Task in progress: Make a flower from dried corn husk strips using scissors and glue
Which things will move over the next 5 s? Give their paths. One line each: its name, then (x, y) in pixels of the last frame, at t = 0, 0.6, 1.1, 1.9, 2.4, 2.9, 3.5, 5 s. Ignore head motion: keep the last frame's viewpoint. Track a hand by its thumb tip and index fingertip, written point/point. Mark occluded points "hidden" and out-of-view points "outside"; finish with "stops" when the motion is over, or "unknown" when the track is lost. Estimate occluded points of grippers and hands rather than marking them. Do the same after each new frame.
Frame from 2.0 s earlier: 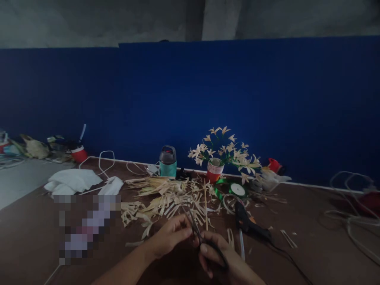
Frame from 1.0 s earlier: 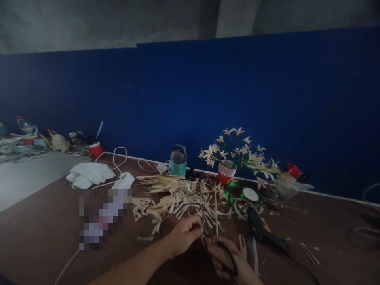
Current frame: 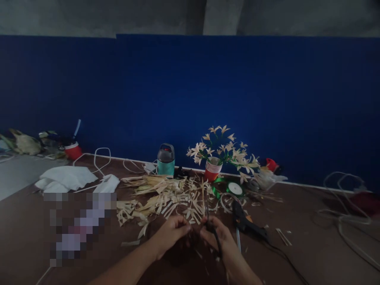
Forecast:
black-handled scissors: (210, 226) (218, 218) (219, 231) (202, 243) (201, 244) (201, 245) (201, 246) (205, 241)
left hand: (195, 227)/(190, 231) (197, 231)/(192, 240) (185, 217)/(186, 219) (188, 225)/(189, 227) (187, 226)/(190, 229) (188, 228)/(188, 230) (189, 229)/(188, 231) (191, 230)/(195, 236)
right hand: (200, 230)/(203, 223) (206, 218)/(210, 213) (205, 224)/(206, 226) (193, 253)/(196, 248) (192, 253)/(196, 250) (192, 253)/(195, 248) (194, 254)/(196, 255) (200, 241)/(201, 237)

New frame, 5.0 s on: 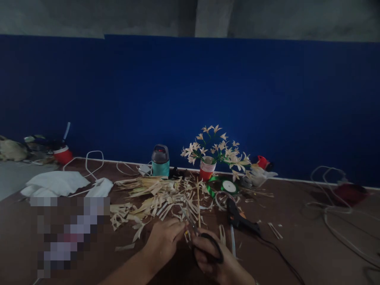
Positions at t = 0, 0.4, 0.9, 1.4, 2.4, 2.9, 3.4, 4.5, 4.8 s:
black-handled scissors: (199, 240) (198, 237) (205, 229) (212, 224) (212, 231) stops
small corn husk flower: (186, 226) (186, 228) (184, 224) (185, 217) (186, 202) (190, 201) (190, 200) stops
left hand: (186, 230)/(191, 235) (185, 232)/(189, 239) (180, 226)/(186, 229) (183, 229)/(190, 232) (182, 207)/(184, 209) (185, 201)/(186, 202) unknown
right hand: (194, 239)/(196, 236) (194, 240)/(194, 244) (194, 233)/(197, 234) (210, 227)/(212, 221) (193, 202)/(194, 204) (191, 204)/(193, 205) (194, 201)/(196, 205) (201, 192)/(197, 196) (208, 188)/(195, 196)

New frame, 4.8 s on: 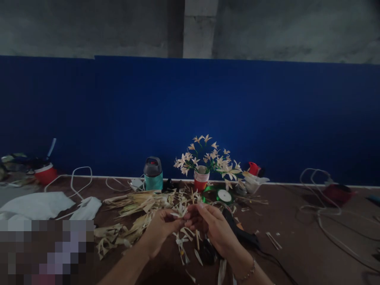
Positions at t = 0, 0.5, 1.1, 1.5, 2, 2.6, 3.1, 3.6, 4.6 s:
small corn husk flower: (180, 215) (181, 215) (172, 203) (173, 204) (172, 202) (175, 205) (173, 201) (175, 204) (175, 210)
left hand: (188, 223)/(183, 221) (187, 224)/(182, 223) (176, 210)/(175, 210) (178, 209)/(178, 208) (176, 205)/(176, 205) (182, 210)/(181, 211) (178, 207)/(179, 208) (179, 211)/(178, 214) (180, 217)/(183, 221)
right hand: (200, 201)/(189, 211) (199, 203)/(188, 209) (200, 211)/(197, 214) (198, 214)/(192, 217) (198, 215)/(190, 215) (192, 220)/(185, 221) (187, 226)/(182, 230) (186, 227)/(182, 233) (187, 233)/(182, 240)

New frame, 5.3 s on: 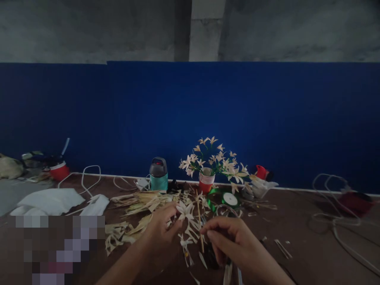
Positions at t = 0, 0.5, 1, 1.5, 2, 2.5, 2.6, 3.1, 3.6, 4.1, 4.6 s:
small corn husk flower: (185, 212) (184, 218) (186, 225) (188, 226) (190, 228) (190, 228) (190, 227) (193, 228) (183, 212) (174, 198) (178, 205)
left hand: (184, 216)/(184, 224) (183, 220)/(187, 222) (186, 227)/(190, 221) (187, 226)/(190, 224) (188, 232)/(192, 228) (191, 233)/(192, 231) (190, 232)/(191, 231) (192, 233)/(191, 237) (194, 235)/(198, 237) (174, 198)/(176, 200) (177, 208)/(182, 212)
right hand: (204, 232)/(199, 234) (198, 231)/(191, 240) (199, 237)/(194, 249) (195, 237)/(197, 254) (202, 245)/(202, 259) (207, 237)/(201, 243) (207, 236)/(202, 242) (208, 237)/(205, 245) (209, 238)/(206, 247) (197, 227)/(197, 232) (186, 228)/(185, 237)

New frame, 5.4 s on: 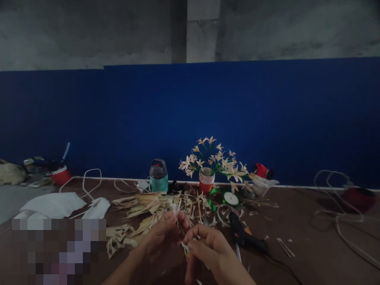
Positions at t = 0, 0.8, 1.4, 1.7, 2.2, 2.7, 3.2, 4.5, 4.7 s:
small corn husk flower: (176, 211) (181, 212) (177, 211) (178, 202) (179, 205) (181, 206) (186, 218) (177, 204) (174, 201)
left hand: (176, 216)/(182, 221) (183, 216)/(181, 217) (182, 217)/(180, 216) (176, 207)/(182, 208) (178, 212)/(185, 212) (179, 213)/(183, 218) (188, 222)/(186, 221) (182, 212)/(181, 214) (174, 207)/(179, 210)
right hand: (186, 237)/(184, 241) (190, 229)/(188, 236) (193, 226)/(195, 234) (188, 229)/(190, 236) (186, 231)/(186, 237) (188, 231)/(189, 236) (202, 215)/(203, 219) (198, 214)/(199, 228) (190, 224)/(191, 233)

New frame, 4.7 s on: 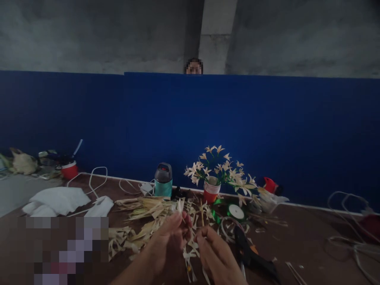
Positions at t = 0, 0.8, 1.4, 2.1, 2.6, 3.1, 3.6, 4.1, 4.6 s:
small corn husk flower: (180, 208) (183, 221) (183, 221) (185, 222) (187, 222) (188, 222) (188, 222) (189, 223) (191, 224)
left hand: (180, 214)/(184, 217) (185, 233)/(189, 231) (185, 233)/(190, 232) unknown
right hand: (196, 234)/(196, 244) (200, 248)/(197, 250) (200, 246)/(197, 249) (195, 239)/(194, 251) (196, 240)/(193, 250) (195, 241)/(193, 250) (196, 238)/(195, 250) (194, 242)/(197, 254) (194, 240)/(192, 252)

